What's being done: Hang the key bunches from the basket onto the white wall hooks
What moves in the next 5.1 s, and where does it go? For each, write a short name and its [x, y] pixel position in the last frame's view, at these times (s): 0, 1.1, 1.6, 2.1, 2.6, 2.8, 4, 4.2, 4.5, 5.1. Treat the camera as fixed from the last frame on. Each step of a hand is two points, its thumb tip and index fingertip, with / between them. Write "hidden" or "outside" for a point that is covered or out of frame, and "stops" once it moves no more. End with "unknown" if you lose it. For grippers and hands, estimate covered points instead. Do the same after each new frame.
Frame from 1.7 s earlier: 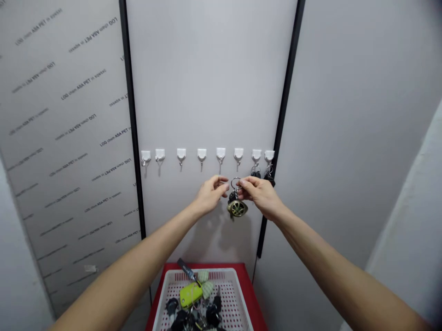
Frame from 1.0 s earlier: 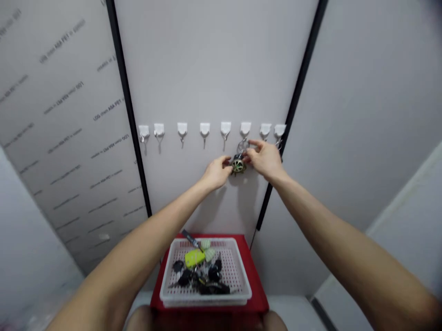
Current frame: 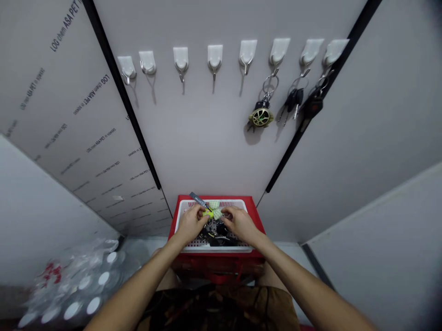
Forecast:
black strap keychain with green charms: [213, 213] [224, 219] [216, 210] [228, 177] [230, 150] [228, 157] [231, 153] stops
black keys with silver carabiner: hidden hidden hidden [228, 238] [228, 238] [228, 238] [222, 225] [221, 224] [220, 225] [218, 196]
left hand: [208, 217]/[208, 214] [221, 211]/[225, 206] [223, 183]/[225, 184] [251, 130]/[253, 130] [248, 88]/[249, 102] [244, 99]/[244, 114] [215, 224]/[218, 219] [218, 227]/[219, 223] [213, 221]/[214, 222] [217, 195]/[219, 192]
right hand: [223, 220]/[220, 216] [233, 201]/[231, 203] [235, 184]/[223, 174] [253, 104]/[255, 94] [244, 65]/[251, 63] [240, 81]/[244, 76] [228, 219]/[221, 216] [227, 221]/[220, 216] [225, 225]/[217, 222] [218, 194]/[213, 195]

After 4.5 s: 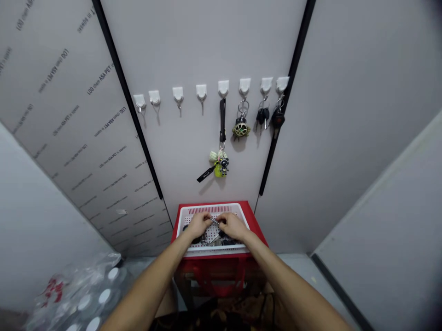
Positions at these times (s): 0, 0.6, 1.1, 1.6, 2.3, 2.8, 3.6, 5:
black keys with silver carabiner: [218, 223] [214, 194] [205, 127] stops
black keys on linked rings: [197, 236] [197, 236] [197, 236] [197, 236] [199, 236] [203, 219] [204, 219] [179, 132]
left hand: [211, 222]/[212, 223] [211, 192]/[213, 190] [199, 127]/[203, 129] [197, 152]/[195, 146] [199, 223]/[203, 218] [198, 223]/[202, 218] [197, 221]/[201, 219] [172, 113]/[168, 113]
right hand: [222, 224]/[215, 222] [212, 191]/[208, 194] [198, 112]/[197, 122] [208, 132]/[207, 130] [205, 237]/[204, 238] [205, 219]/[207, 221] [206, 213]/[209, 215] [175, 114]/[177, 116]

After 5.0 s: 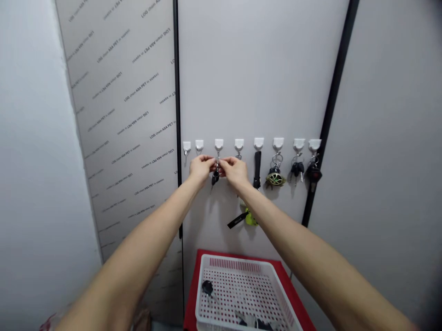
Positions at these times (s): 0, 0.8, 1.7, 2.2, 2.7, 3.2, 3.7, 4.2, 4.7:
bunch of black-headed silver keys: [254, 323] [254, 323] [238, 294] [237, 281] [237, 266] [210, 205] [199, 152] [199, 164] [199, 164]
left hand: [216, 161]/[214, 161] [225, 228]/[228, 226] [230, 290]/[233, 292] [225, 281]/[229, 279] [230, 265]/[232, 265] [207, 197]/[207, 198] [193, 145]/[195, 146] [193, 160]/[196, 157] [203, 265]/[208, 263]
right hand: [220, 162]/[220, 163] [234, 233]/[228, 232] [250, 296]/[245, 302] [242, 285]/[241, 285] [237, 270]/[234, 264] [217, 212]/[210, 200] [203, 152]/[197, 149] [206, 168]/[202, 164] [219, 272]/[214, 270]

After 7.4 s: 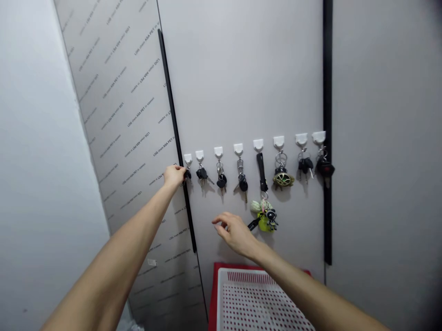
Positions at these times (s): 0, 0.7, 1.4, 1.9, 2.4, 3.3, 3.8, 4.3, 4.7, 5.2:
black keys on linked rings: [222, 181] [222, 181] [222, 181] [222, 181] [220, 181] [234, 219] [262, 284] [264, 303] hidden hidden
bunch of black-headed silver keys: [202, 174] [202, 174] [202, 174] [202, 174] [202, 174] [202, 174] [202, 174] [202, 174] [200, 173] [201, 165]
single round black-headed key: [187, 175] [189, 176] [189, 176] [189, 176] [191, 174] [189, 158] [194, 170] [193, 170] [184, 170] hidden
left hand: [186, 169]/[186, 172] [220, 214]/[218, 202] [248, 185]/[218, 150] [194, 184]/[184, 176] [201, 179]/[189, 171] [184, 154]/[186, 154] [190, 172]/[187, 172] [190, 173]/[186, 173] [189, 171]/[187, 171] [181, 161]/[185, 160]
right hand: [217, 226]/[211, 225] [254, 238]/[250, 236] [261, 180]/[279, 140] [232, 186]/[230, 180] [217, 178]/[219, 179] [234, 211]/[236, 216] [259, 275]/[260, 282] [265, 294]/[266, 305] [197, 166]/[199, 165] [196, 159]/[199, 159]

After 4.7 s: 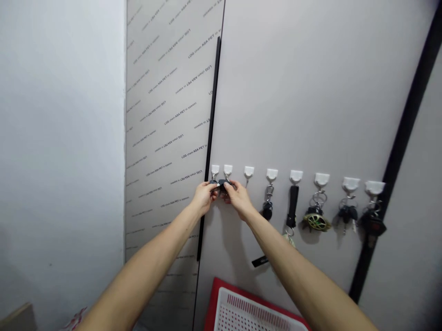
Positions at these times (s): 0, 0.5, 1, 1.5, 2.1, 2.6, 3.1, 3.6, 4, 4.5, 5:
black strap keychain with green charms: [288, 235] [288, 235] [288, 235] [288, 235] [288, 235] [288, 235] [288, 235] [325, 250] [359, 232] [310, 304] [304, 318]
black keys with silver carabiner: [267, 208] [267, 208] [267, 208] [267, 208] [267, 208] [267, 208] [267, 208] [279, 205] [302, 179] [279, 208] [291, 191]
bunch of black-headed silver keys: [224, 187] [228, 180] [226, 186] [223, 185] [224, 183] [222, 200] outside outside outside hidden hidden
single round black-headed key: [213, 184] hidden hidden hidden hidden [209, 196] [232, 257] outside hidden hidden hidden
left hand: [218, 185]/[215, 185] [211, 173]/[214, 172] [216, 174]/[223, 173] [215, 183]/[225, 176] [214, 182]/[227, 175] [213, 200]/[217, 193] [249, 326]/[261, 323] [281, 208]/[274, 205] [296, 181]/[294, 181] [278, 208]/[269, 202] [281, 183]/[279, 184]
right hand: [227, 182]/[226, 180] [228, 176]/[229, 175] [227, 184]/[229, 182] [229, 185]/[228, 184] [228, 181]/[229, 181] [232, 195]/[230, 193] outside/[264, 330] [294, 211]/[293, 215] [314, 192]/[308, 198] [292, 273]/[289, 282] outside

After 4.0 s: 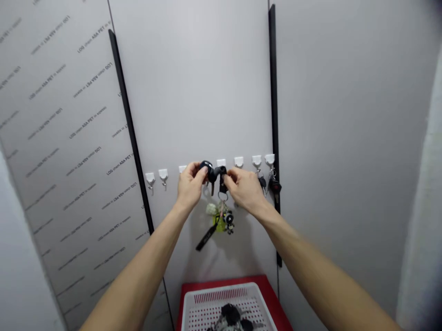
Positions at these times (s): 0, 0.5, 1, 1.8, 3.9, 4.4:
black strap keychain with green charms: [222, 213] [231, 279] [234, 291] [239, 305] stops
black keys with silver carabiner: [208, 171] [208, 199] [208, 183] hidden hidden hidden
left hand: [208, 173]/[209, 172] [210, 199]/[205, 195] [203, 176]/[203, 178] [215, 304]/[218, 309] unknown
right hand: [225, 178]/[225, 184] [230, 252]/[230, 261] [237, 309]/[233, 311] [242, 186]/[244, 190] [262, 237]/[257, 229] [274, 180]/[274, 183]

